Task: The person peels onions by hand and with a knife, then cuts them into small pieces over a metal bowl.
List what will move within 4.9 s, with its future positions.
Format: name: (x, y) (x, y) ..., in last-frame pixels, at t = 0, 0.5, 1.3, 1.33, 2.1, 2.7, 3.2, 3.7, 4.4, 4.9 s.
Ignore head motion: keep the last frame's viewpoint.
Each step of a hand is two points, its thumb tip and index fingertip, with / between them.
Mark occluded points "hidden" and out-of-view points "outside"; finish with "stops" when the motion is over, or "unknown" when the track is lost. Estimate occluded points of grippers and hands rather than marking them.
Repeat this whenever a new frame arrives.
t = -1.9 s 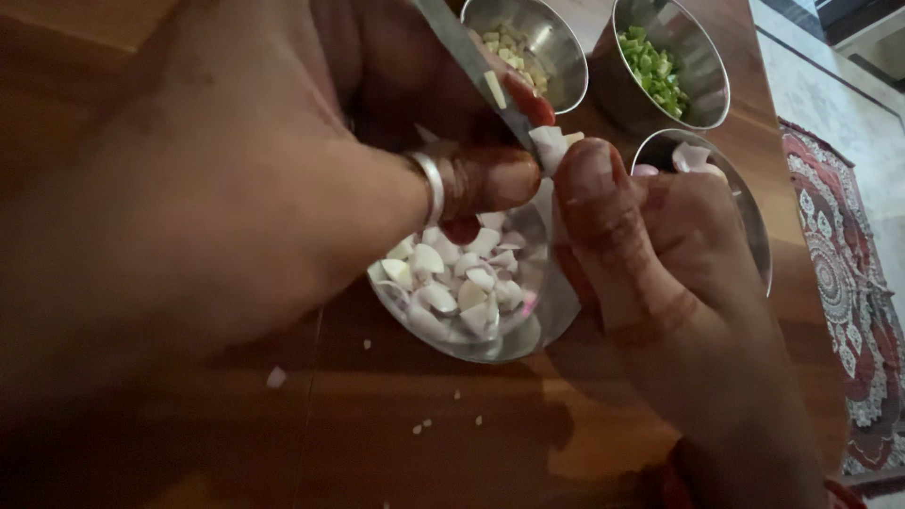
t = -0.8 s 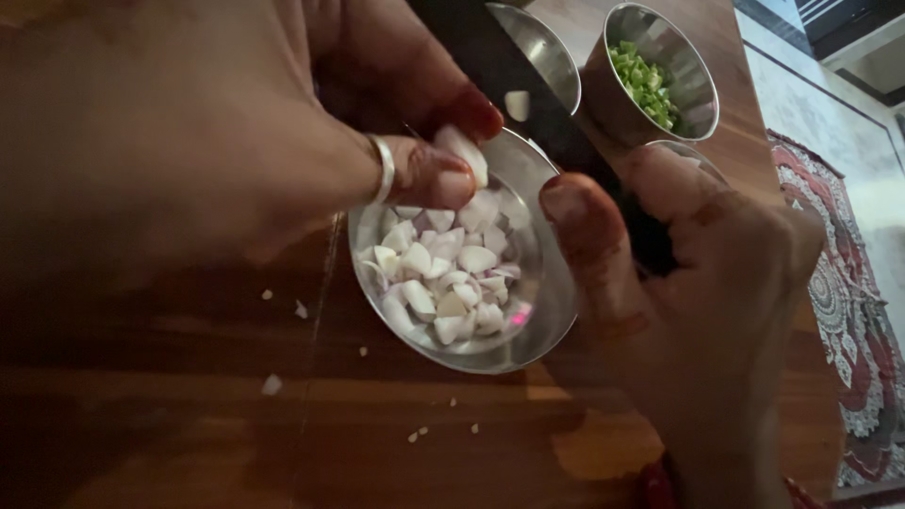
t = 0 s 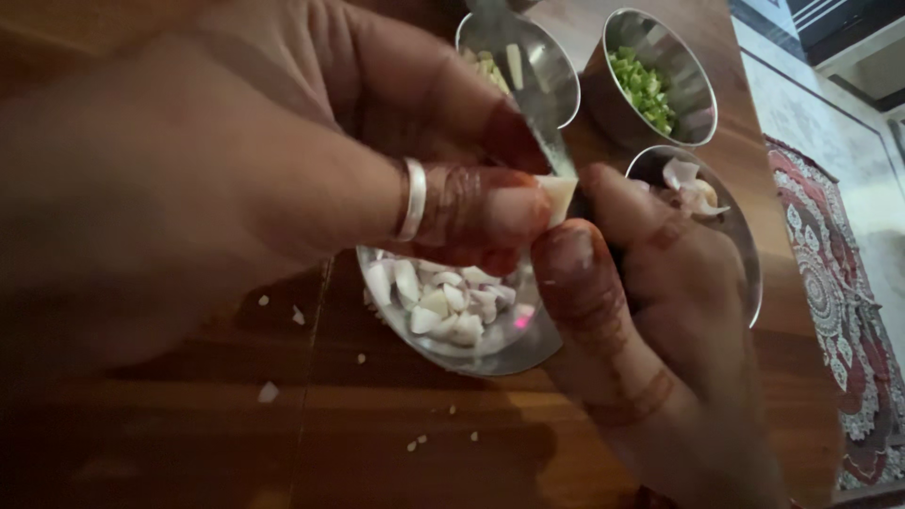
black-handled knife: (549, 141) (506, 166) (522, 143) (520, 143) (521, 171) (526, 140) (546, 123) (560, 139) (652, 168) (680, 176)
peeled white onion wedge: (552, 195) (539, 192) (551, 199) (551, 199) (550, 191) (519, 188) (560, 159) (511, 131) hidden hidden
left hand: (525, 216)/(567, 200) (498, 217)/(514, 180) (513, 214)/(514, 196) (512, 215)/(527, 196) (471, 170)/(512, 161) (498, 190)/(533, 193) (471, 193)/(504, 223) (495, 177)/(451, 223) (439, 238)/(441, 200) (397, 223)/(434, 197)
right hand: (550, 210)/(540, 260) (560, 230)/(483, 280) (548, 220)/(500, 273) (551, 221)/(504, 282) (555, 222)/(517, 300) (495, 225)/(499, 190) (561, 172)/(548, 246) (585, 192)/(589, 282) (677, 209)/(684, 225) (698, 289)/(690, 264)

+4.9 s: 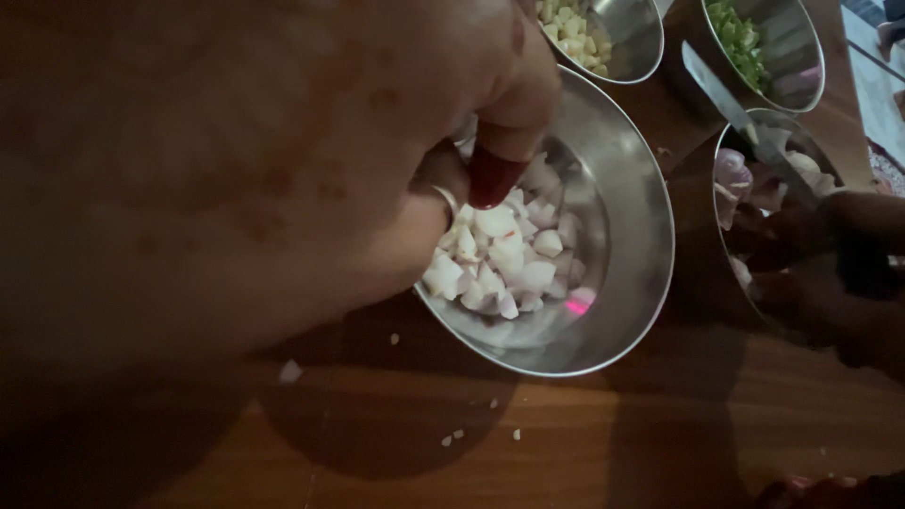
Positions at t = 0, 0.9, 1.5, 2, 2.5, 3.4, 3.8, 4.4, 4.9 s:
black-handled knife: (771, 156) (736, 189) (703, 265) (785, 278) (737, 207) hidden hidden outside outside
small whole onion: hidden hidden hidden hidden hidden outside (663, 93) (617, 82) (627, 116)
dry onion stem tip: hidden hidden hidden hidden hidden hidden hidden (787, 15) (768, 25)
left hand: (446, 195)/(491, 166) (452, 185)/(527, 136) (404, 187)/(498, 148) (513, 180)/(568, 151) (447, 212)/(572, 164) (479, 190)/(546, 145) (536, 88)/outside (604, 176)/(624, 70) (636, 190)/(620, 107)
right hand: (779, 288)/(771, 258) (742, 303)/(733, 258) (731, 385)/(705, 291) (822, 298)/(840, 281) (735, 305)/(726, 250) (823, 240)/(859, 205) (714, 67)/(666, 108) unknown

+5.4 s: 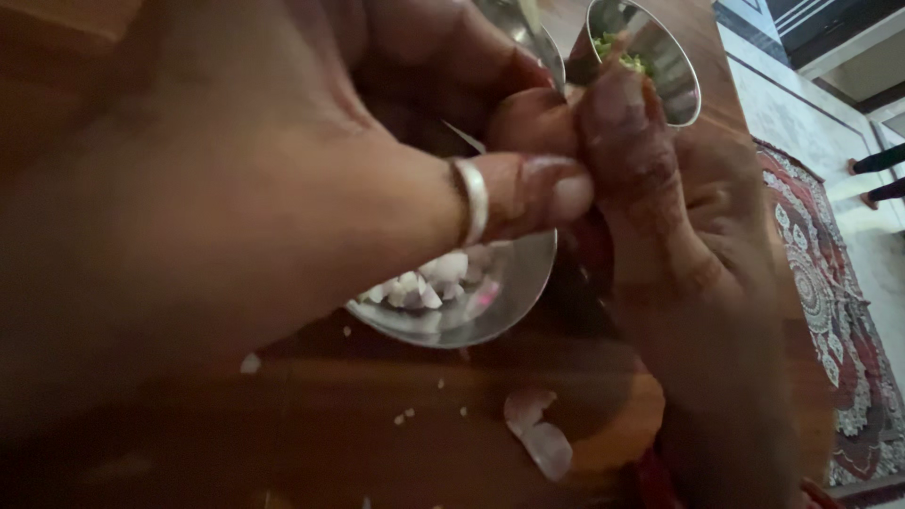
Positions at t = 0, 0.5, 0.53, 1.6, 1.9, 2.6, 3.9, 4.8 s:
black-handled knife: (552, 68) (647, 119) (648, 126) (726, 164) (727, 168) (721, 185) (702, 190) (565, 142)
small whole onion: (537, 130) (595, 175) (595, 179) (558, 198) (552, 202) (568, 216) (578, 236) (493, 171)
large steel bowl of chopped onion: (441, 233) (441, 233) (441, 233) (441, 233) (441, 233) (282, 261) (251, 239) (177, 236)
steel bowl of whole onions and peels: (657, 245) (657, 245) (657, 245) (657, 245) (657, 245) (589, 272) (590, 272) (456, 236)
dry onion stem tip: (615, 54) (713, 129) (712, 138) (765, 195) (764, 199) hidden hidden hidden
left hand: (583, 198)/(551, 148) (594, 210)/(580, 158) (585, 210)/(580, 157) (566, 223)/(599, 149) (563, 234)/(567, 164) (590, 245)/(579, 186) (550, 244)/(536, 212) (474, 207)/(483, 143)
right hand: (639, 72)/(521, 182) (696, 154)/(625, 229) (697, 161)/(624, 234) (734, 217)/(688, 244) (850, 199)/(710, 250) (657, 228)/(704, 259) (666, 237)/(667, 230) (630, 184)/(566, 223)

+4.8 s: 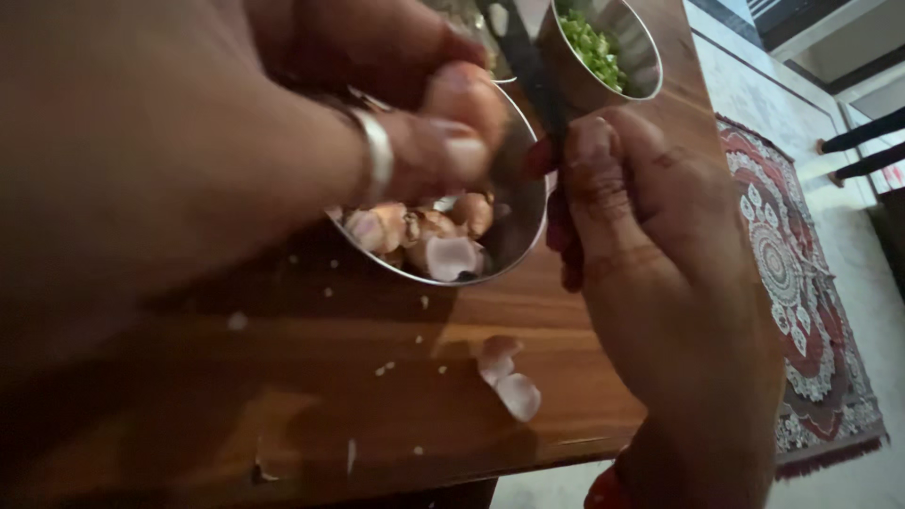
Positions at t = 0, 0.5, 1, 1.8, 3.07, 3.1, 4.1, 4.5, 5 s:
black-handled knife: (534, 82) (486, 76) (471, 64) (477, 82) (529, 73) (529, 73) (523, 111) (544, 116) (574, 123)
small whole onion: (464, 106) (480, 134) (476, 129) (462, 132) (461, 188) (461, 191) (495, 150) (495, 158) (500, 166)
large steel bowl of chopped onion: (178, 174) (141, 171) stops
left hand: (445, 140)/(456, 80) (486, 164)/(521, 139) (455, 193)/(490, 132) (477, 175)/(478, 109) (507, 219)/(458, 176) (505, 220)/(455, 174) (475, 187)/(469, 137) (462, 186)/(444, 126) (454, 172)/(457, 110)
right hand: (591, 121)/(537, 166) (553, 99)/(486, 210) (575, 88)/(483, 193) (551, 95)/(468, 180) (580, 113)/(539, 181) (567, 116)/(534, 172) (498, 154)/(481, 150) (486, 165)/(493, 148) (479, 148)/(478, 126)

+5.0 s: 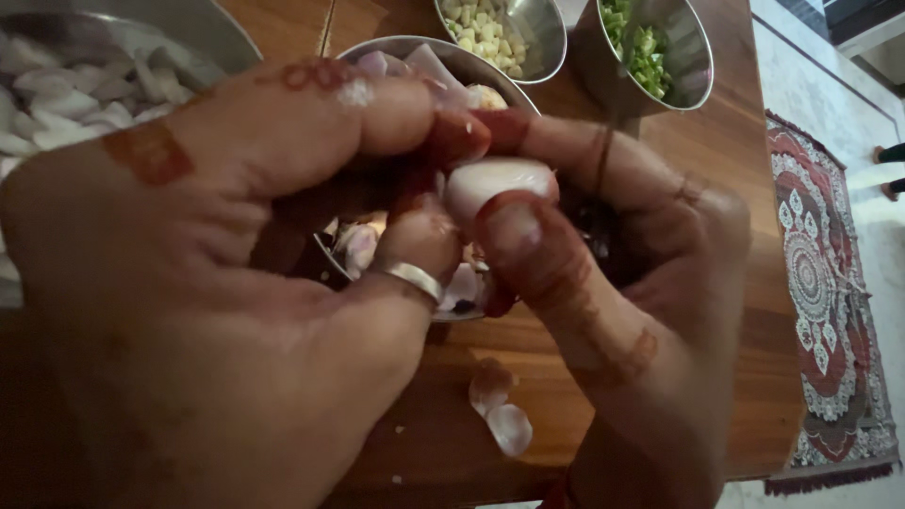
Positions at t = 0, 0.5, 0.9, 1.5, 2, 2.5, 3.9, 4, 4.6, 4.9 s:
black-handled knife: (608, 141) (611, 101) (591, 103) (607, 106) (676, 121) (639, 133) outside outside (172, 36) (261, 25)
small whole onion: (499, 191) (496, 195) (498, 199) (510, 202) (547, 197) (501, 215) (238, 50) (231, 51) (239, 60) (205, 64)
left hand: (437, 192)/(445, 110) (438, 185)/(483, 109) (414, 164)/(446, 101) (500, 185)/(522, 121) (465, 244)/(476, 186) (489, 257)/(535, 115) (171, 80)/(231, 23) (165, 79)/(224, 37) (189, 97)/outside (201, 116)/(192, 0)
right hand: (468, 173)/(478, 127) (587, 87)/(522, 133) (575, 160)/(503, 137) (537, 142)/(518, 163) (627, 99)/(562, 167) (540, 144)/(554, 188) (286, 95)/(325, 105) (200, 12)/(223, 74) (279, 156)/(284, 315) (417, 155)/(355, 227)

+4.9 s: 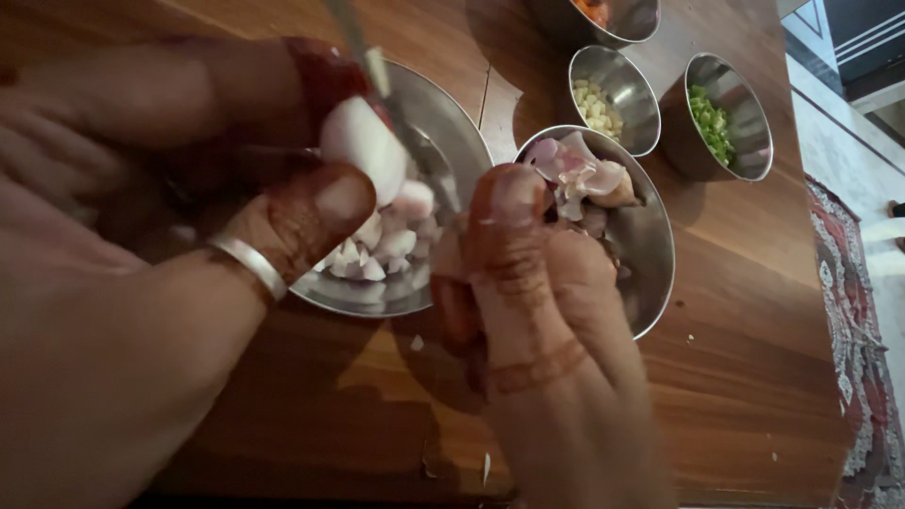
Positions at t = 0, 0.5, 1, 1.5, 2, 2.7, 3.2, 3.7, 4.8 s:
black-handled knife: (399, 120) (456, 104) (396, 102) (326, 123) (320, 124) (421, 88) (398, 74) (394, 87) (454, 86)
small whole onion: (363, 148) (431, 165) (426, 159) (368, 191) (377, 167) (389, 136) (420, 133) (416, 137) (421, 141)
left hand: (354, 184)/(364, 106) (359, 216)/(404, 135) (347, 207)/(388, 140) (342, 223)/(403, 103) (345, 194)/(414, 123) (330, 126)/(369, 110) (368, 146)/(414, 132) (383, 163)/(421, 133) (375, 132)/(417, 104)
right hand: (506, 222)/(439, 273) (403, 163)/(422, 188) (419, 171)/(391, 234) (414, 166)/(432, 320) (424, 168)/(418, 280) (428, 147)/(438, 235) (433, 127)/(382, 207) (455, 148)/(386, 235) (507, 177)/(423, 231)

